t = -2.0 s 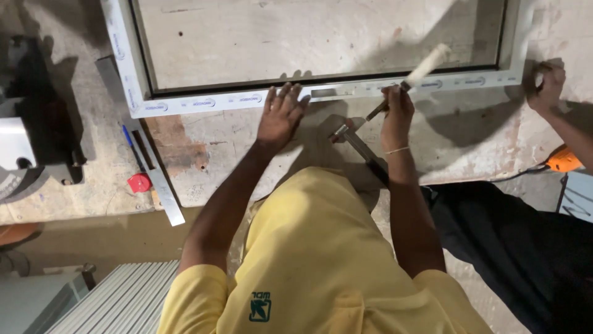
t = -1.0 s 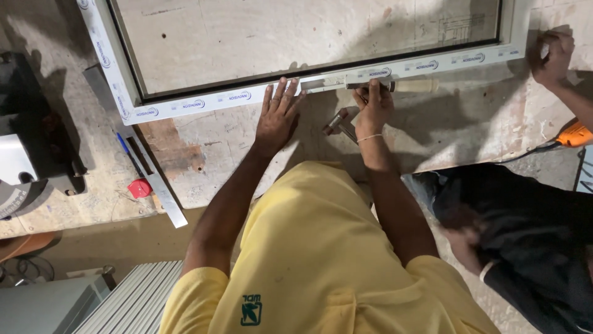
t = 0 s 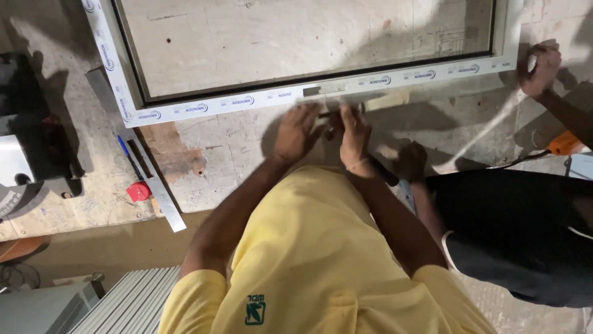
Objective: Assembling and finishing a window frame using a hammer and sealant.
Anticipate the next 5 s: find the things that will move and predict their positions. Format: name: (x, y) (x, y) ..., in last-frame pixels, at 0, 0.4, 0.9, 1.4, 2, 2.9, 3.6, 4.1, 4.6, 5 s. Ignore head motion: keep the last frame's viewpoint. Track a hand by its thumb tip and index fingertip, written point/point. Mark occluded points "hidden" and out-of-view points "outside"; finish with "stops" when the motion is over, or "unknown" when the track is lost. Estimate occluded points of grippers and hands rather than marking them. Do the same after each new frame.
metal file with cream handle: (357, 108) (349, 148) (353, 114) (354, 113) (357, 111) (272, 61) (272, 60) (275, 58) (275, 58) (280, 59)
hammer with black grip: (366, 157) (366, 157) (366, 157) (366, 157) (366, 157) (356, 121) (360, 99) (371, 90) (365, 100) (368, 96)
left hand: (321, 129)/(317, 107) (326, 144)/(331, 139) (348, 111)/(319, 68) (346, 107)/(323, 71) (347, 106)/(325, 75) (285, 81)/(269, 74) (288, 78)/(271, 71) (290, 77)/(272, 72) (289, 78)/(272, 71) (293, 80)/(275, 73)
right hand: (347, 108)/(342, 106) (348, 148)/(361, 134) (345, 131)/(354, 108) (347, 128)/(354, 108) (352, 126)/(358, 108) (364, 139)/(374, 123) (365, 116)/(374, 93) (368, 118)/(377, 95) (368, 116)/(376, 97) (370, 115)/(378, 91)

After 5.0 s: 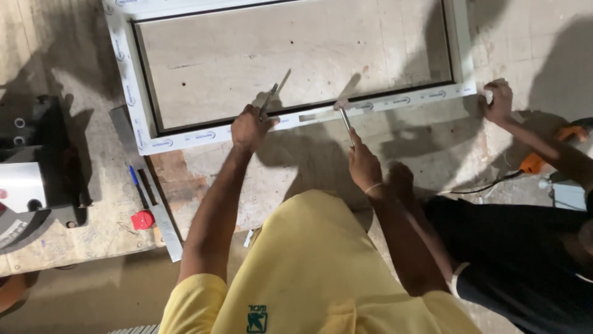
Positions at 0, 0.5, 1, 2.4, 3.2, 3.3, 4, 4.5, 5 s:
metal file with cream handle: (264, 106) (261, 103) (262, 106) (261, 118) (320, 153) (319, 153) (319, 148) (346, 141) (353, 135)
hammer with black grip: (350, 133) (350, 123) (340, 132) (301, 171) (312, 178) stops
left hand: (278, 122)/(260, 118) (276, 121)/(259, 117) (276, 123)/(259, 118) (270, 125)/(263, 122) (315, 145)/(283, 112) (315, 143)/(284, 111) (311, 135)/(284, 108) (292, 135)/(282, 111) (291, 129)/(283, 111)
right hand: (351, 147)/(355, 127) (349, 148)/(353, 128) (346, 150)/(351, 130) (321, 179)/(321, 161) (320, 169)/(321, 150) (321, 168)/(321, 149) (320, 161)/(319, 141) (343, 155)/(347, 137) (352, 147)/(351, 133)

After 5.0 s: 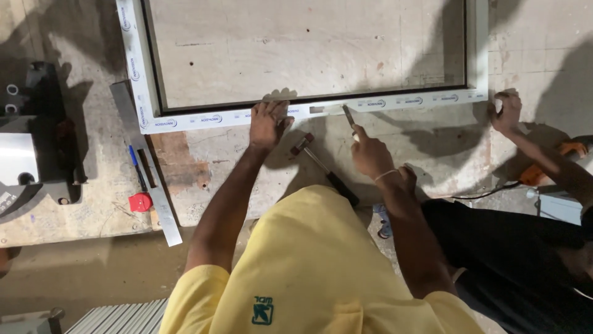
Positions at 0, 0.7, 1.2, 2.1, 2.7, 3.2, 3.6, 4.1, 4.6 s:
metal file with cream handle: (355, 133) (327, 138) (335, 136) (376, 145) (371, 146) (364, 156) (363, 134) (353, 133) (345, 129)
white window frame with slot: (310, 47) (310, 47) (310, 47) (310, 47) (300, 54) (298, 67) (299, 64) (300, 65) (309, 64)
left hand: (293, 120)/(286, 100) (293, 117)/(285, 99) (295, 116)/(287, 96) (328, 131)/(338, 108) (323, 132)/(332, 109) (307, 141)/(316, 121) (238, 123)/(229, 114) stops
right hand: (353, 145)/(353, 131) (333, 149)/(331, 135) (338, 146)/(337, 132) (374, 153)/(373, 144) (369, 155)/(370, 149) (366, 164)/(370, 153) (369, 143)/(368, 131) (359, 142)/(356, 129) (351, 138)/(348, 124)

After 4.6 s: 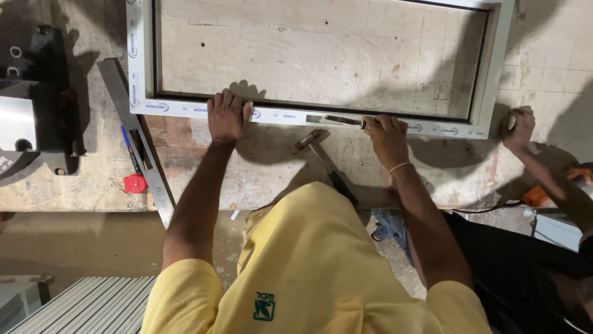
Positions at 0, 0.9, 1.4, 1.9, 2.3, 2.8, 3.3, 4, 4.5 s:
metal file with cream handle: (361, 123) (345, 121) (347, 123) (350, 126) (409, 141) (415, 151) (417, 149) (379, 119) (373, 116)
white window frame with slot: (319, 51) (319, 51) (319, 51) (319, 51) (319, 51) (319, 51) (319, 51) (338, 51) (339, 50)
left hand: (249, 103)/(238, 94) (250, 104)/(240, 96) (252, 103)/(243, 96) (270, 114)/(260, 99) (373, 169)/(372, 130) (355, 131)/(357, 110) (361, 112)/(362, 109) (284, 75)/(272, 84) (281, 74)/(270, 87)
right hand: (366, 133)/(365, 118) (353, 131)/(351, 118) (352, 133)/(350, 120) (353, 134)/(354, 123) (405, 152)/(409, 144) (412, 160)/(420, 150) (413, 159)/(420, 153) (383, 124)/(381, 115) (375, 121)/(376, 118)

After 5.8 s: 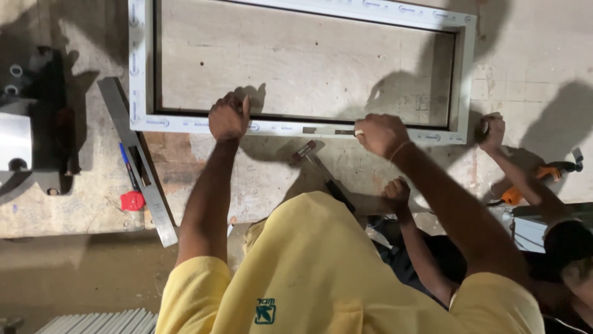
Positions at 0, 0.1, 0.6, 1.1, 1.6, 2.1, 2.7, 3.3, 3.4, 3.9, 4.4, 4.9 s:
metal file with cream handle: (357, 133) (360, 135) (403, 154) (301, 140) (153, 145) (128, 160) stops
hammer with black grip: (325, 178) (325, 178) (325, 178) (338, 162) (347, 169) (342, 175) (184, 149) (116, 171) stops
white window frame with slot: (306, 66) (304, 65) (334, 63) stops
left hand: (249, 98)/(238, 104) (257, 106)/(245, 102) (356, 162)/(354, 124) (291, 153)/(284, 141) (165, 153)/(140, 147) (209, 156)/(201, 146) (203, 147)/(194, 143) (261, 181)/(241, 167) (262, 183)/(243, 169) (253, 180)/(237, 168) (256, 185)/(239, 173) (259, 185)/(241, 173)
right hand: (360, 137)/(363, 137) (362, 138)/(364, 134) (400, 160)/(403, 153) (321, 171)/(315, 154) (344, 197)/(347, 175) (344, 199)/(349, 182) (331, 191)/(331, 176) (352, 178)/(357, 159) (351, 182)/(357, 163) (346, 179)/(355, 159) (348, 183)/(356, 162) (350, 191)/(360, 173)

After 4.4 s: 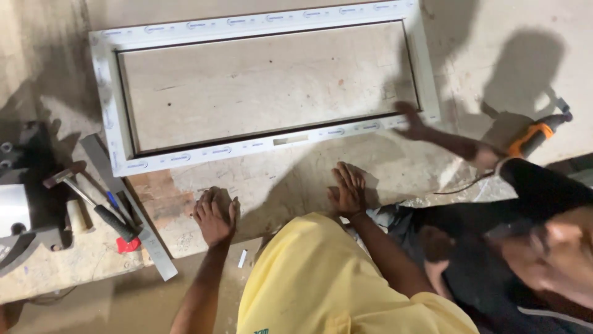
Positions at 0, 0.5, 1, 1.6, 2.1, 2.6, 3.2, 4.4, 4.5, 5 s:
left hand: (234, 202)/(217, 191) (237, 201)/(219, 191) (241, 210)/(223, 198) outside outside outside outside outside outside outside
right hand: (329, 192)/(335, 170) (331, 199)/(339, 180) (326, 203)/(333, 186) (261, 281)/(255, 271) outside outside outside outside outside outside

